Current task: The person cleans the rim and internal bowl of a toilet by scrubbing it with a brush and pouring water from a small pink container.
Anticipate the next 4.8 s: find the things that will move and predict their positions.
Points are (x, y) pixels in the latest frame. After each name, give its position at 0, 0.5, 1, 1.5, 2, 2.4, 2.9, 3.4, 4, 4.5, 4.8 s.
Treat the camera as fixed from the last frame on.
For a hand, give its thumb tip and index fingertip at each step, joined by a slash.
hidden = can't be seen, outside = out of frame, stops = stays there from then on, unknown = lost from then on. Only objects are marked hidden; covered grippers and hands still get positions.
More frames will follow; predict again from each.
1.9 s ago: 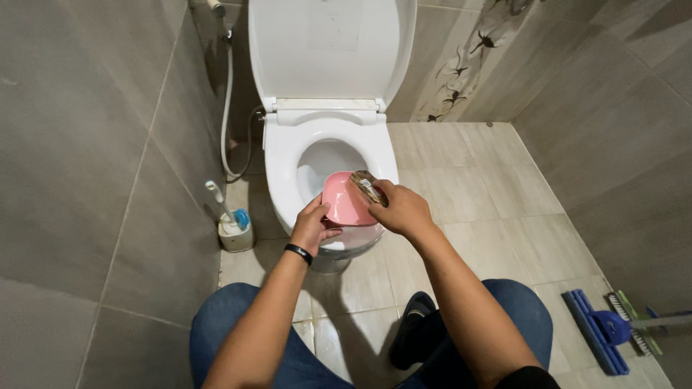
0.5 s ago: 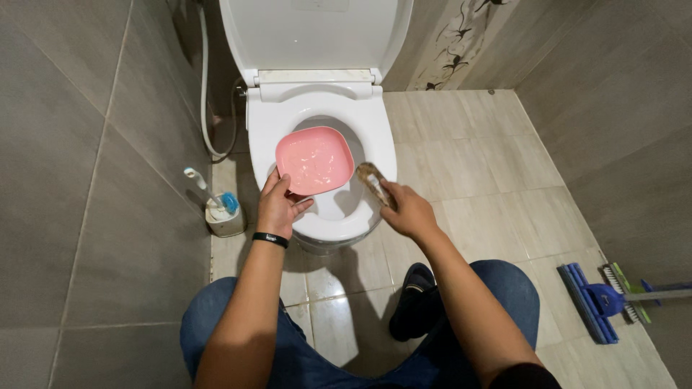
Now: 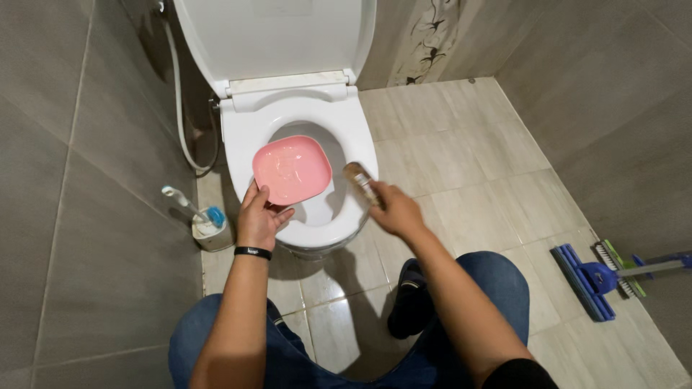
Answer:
wooden scrub brush: (363, 186) (374, 188) (358, 207) (388, 194) (387, 192) (365, 219) (367, 220) (345, 237) (326, 248) (350, 248) (317, 256)
right hand: (371, 207)/(373, 182) (382, 210)/(382, 185) (367, 228)/(364, 202) (380, 217)/(395, 197) (381, 214)/(394, 197) (369, 250)/(374, 220) (377, 248)/(377, 219) (364, 267)/(358, 234) (349, 278)/(335, 246) (382, 265)/(359, 245) (350, 262)/(327, 253)

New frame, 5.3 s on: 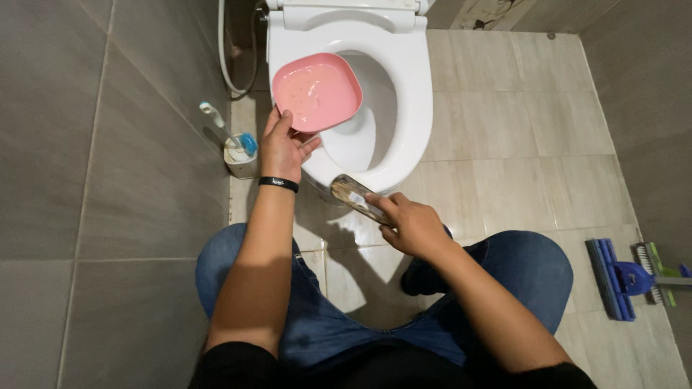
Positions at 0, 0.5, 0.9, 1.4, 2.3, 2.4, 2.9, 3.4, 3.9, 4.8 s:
small pink plastic container: (317, 93) (271, 88) (261, 89) (264, 88) (265, 86) (263, 85) (262, 83) (259, 76) (248, 74) (242, 72)
wooden scrub brush: (359, 199) (325, 182) (329, 180) (317, 171) (326, 172) (334, 174) (315, 148) (325, 130) (309, 135) (316, 101)
left hand: (287, 113)/(288, 99) (246, 112)/(243, 98) (236, 115)/(236, 100) (237, 111)/(236, 97) (238, 113)/(236, 96) (236, 111)/(234, 95) (237, 108)/(237, 96) (236, 104)/(233, 91) (228, 103)/(222, 90) (224, 100)/(219, 92)
right hand: (385, 230)/(369, 194) (347, 215)/(336, 177) (353, 211)/(340, 176) (338, 202)/(329, 165) (354, 199)/(340, 164) (365, 200)/(346, 165) (340, 175)/(325, 143) (340, 158)/(335, 125) (332, 165)/(320, 129) (329, 133)/(330, 99)

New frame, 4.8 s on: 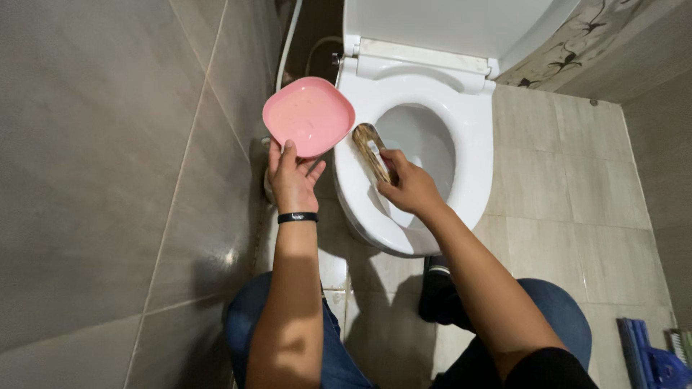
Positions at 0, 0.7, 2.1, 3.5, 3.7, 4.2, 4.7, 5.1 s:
wooden scrub brush: (373, 152) (371, 129) (380, 84) (411, 73) (374, 72) (377, 97) (436, 99) (383, 104)
right hand: (381, 186)/(386, 153) (374, 163)/(379, 131) (377, 124)/(390, 87) (401, 110)/(420, 82) (372, 110)/(384, 76) (384, 135)/(389, 99) (427, 128)/(448, 102) (383, 138)/(395, 110)

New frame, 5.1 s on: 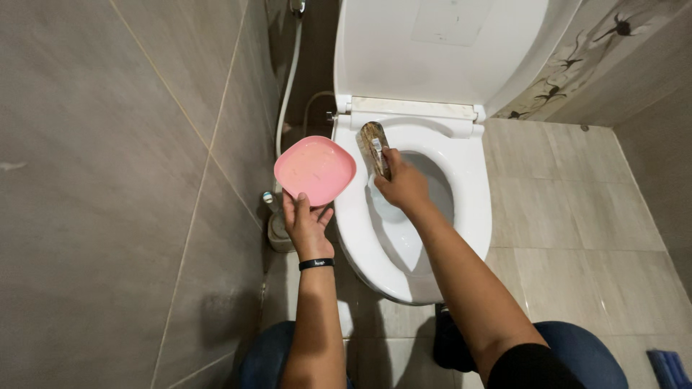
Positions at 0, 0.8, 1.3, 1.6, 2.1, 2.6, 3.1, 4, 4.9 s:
small pink plastic container: (315, 171) (315, 170) (316, 170) (316, 169) (314, 169) (322, 170) (330, 167) (314, 168) (313, 168)
wooden scrub brush: (375, 149) (384, 168) (433, 152) (442, 153) (370, 180) (358, 170) (386, 136) (390, 146) (366, 121)
left hand: (302, 194)/(290, 183) (303, 194)/(290, 182) (303, 193)/(290, 183) (302, 193)/(289, 181) (301, 193)/(288, 182) (310, 191)/(302, 176) (314, 190)/(302, 177) (302, 194)/(286, 182) (300, 192)/(287, 182)
right hand: (379, 180)/(387, 153) (387, 199)/(396, 170) (426, 178)/(443, 155) (431, 178)/(449, 159) (377, 209)/(381, 181) (370, 189)/(377, 164) (398, 155)/(407, 137) (389, 174)/(396, 142) (374, 157)/(371, 119)

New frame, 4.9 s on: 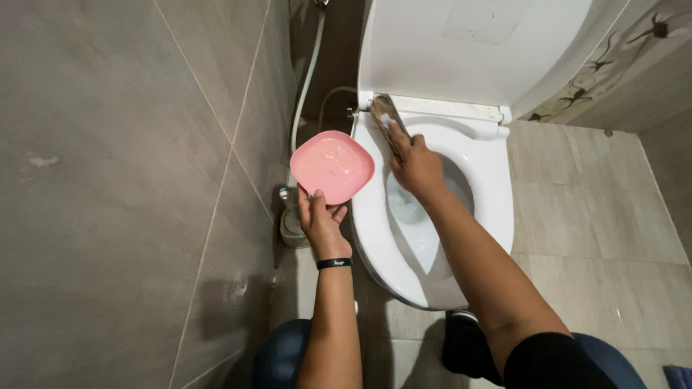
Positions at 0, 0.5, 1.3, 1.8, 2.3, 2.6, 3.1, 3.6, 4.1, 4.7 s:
small pink plastic container: (332, 168) (327, 169) (317, 169) stops
wooden scrub brush: (388, 122) (368, 140) (378, 157) (385, 147) (376, 191) (373, 185) (365, 147) (369, 194) (385, 218) (370, 170)
left hand: (318, 192)/(304, 180) (315, 195)/(298, 183) (306, 195)/(289, 186) stops
right hand: (393, 160)/(393, 120) (372, 170)/(373, 134) (384, 190)/(384, 151) (383, 181)/(390, 141) (390, 223)/(377, 185) (388, 214)/(375, 176) (373, 178)/(367, 139) (375, 225)/(370, 183) (393, 245)/(393, 207) (374, 201)/(374, 162)

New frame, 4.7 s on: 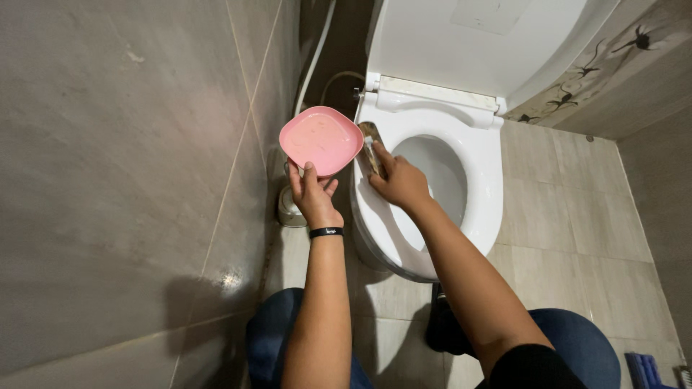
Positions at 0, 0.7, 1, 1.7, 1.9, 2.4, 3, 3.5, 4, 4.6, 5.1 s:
wooden scrub brush: (372, 148) (370, 160) (372, 193) (372, 168) (372, 188) (389, 174) (400, 150) (396, 200) (381, 199) (382, 221) (384, 217)
right hand: (373, 178)/(376, 141) (372, 192)/(374, 156) (378, 226)/(377, 187) (373, 198)/(377, 165) (378, 221)/(379, 185) (390, 204)/(396, 174) (394, 173)/(408, 152) (407, 226)/(405, 198) (390, 230)/(390, 196) (395, 254)/(390, 219) (391, 252)/(392, 217)

